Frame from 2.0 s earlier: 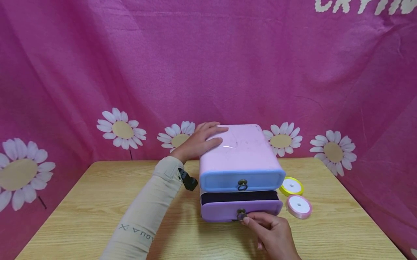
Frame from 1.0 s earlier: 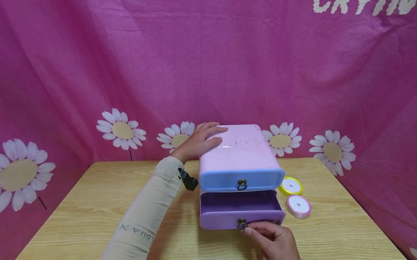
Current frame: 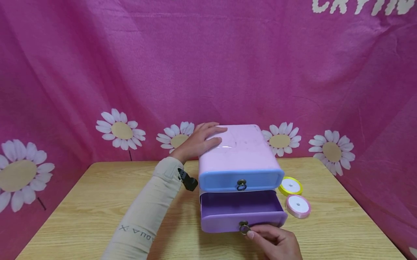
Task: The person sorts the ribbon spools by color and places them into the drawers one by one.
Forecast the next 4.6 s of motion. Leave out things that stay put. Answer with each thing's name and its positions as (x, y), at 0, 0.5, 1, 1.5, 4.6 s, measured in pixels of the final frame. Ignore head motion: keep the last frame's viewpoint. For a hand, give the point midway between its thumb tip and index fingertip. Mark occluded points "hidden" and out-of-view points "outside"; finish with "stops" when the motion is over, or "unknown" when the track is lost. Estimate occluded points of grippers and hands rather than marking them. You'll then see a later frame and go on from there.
purple middle drawer with ring pull: (242, 213) (244, 216) (245, 219) (245, 221) (245, 228)
right hand: (250, 227) (251, 231) (253, 236) (253, 241) (303, 239)

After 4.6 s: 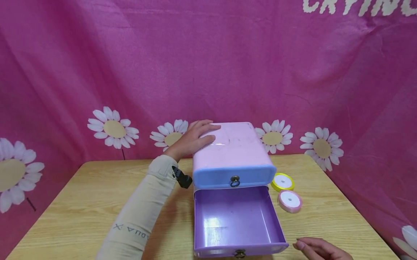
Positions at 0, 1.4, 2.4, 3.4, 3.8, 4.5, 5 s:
pink ribbon spool: (290, 201) (290, 201) (290, 201) (291, 202) (272, 210) (244, 213) (237, 213)
right hand: (295, 232) (288, 194) (288, 193) (288, 197) (270, 208) (245, 212) (239, 215)

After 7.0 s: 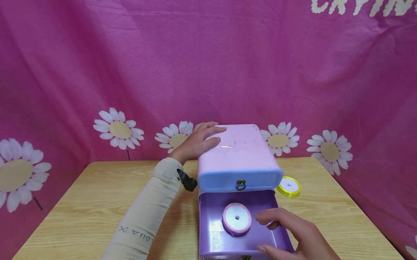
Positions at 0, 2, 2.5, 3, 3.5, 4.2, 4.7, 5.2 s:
purple middle drawer with ring pull: (244, 227) hidden hidden (246, 227) (244, 222) (240, 210) (239, 206) (237, 203)

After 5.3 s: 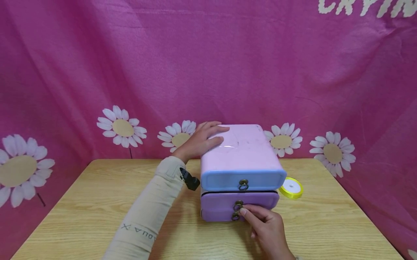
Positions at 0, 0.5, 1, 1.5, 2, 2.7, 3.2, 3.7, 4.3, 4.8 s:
right hand: (243, 205) (243, 203) (243, 203) (244, 205) (244, 214) (240, 217) (239, 216) (239, 216) (242, 219) (242, 219)

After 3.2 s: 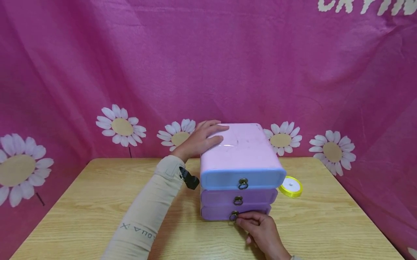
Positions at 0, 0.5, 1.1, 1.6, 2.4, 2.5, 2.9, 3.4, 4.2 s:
purple bottom drawer with ring pull: (235, 213) (235, 213) (236, 215) (236, 216) (234, 215) (234, 215) (237, 220) (238, 225) (240, 233)
right hand: (239, 215) (239, 215) (242, 217) (242, 218) (240, 217) (241, 218) (242, 226) (245, 233) (247, 248)

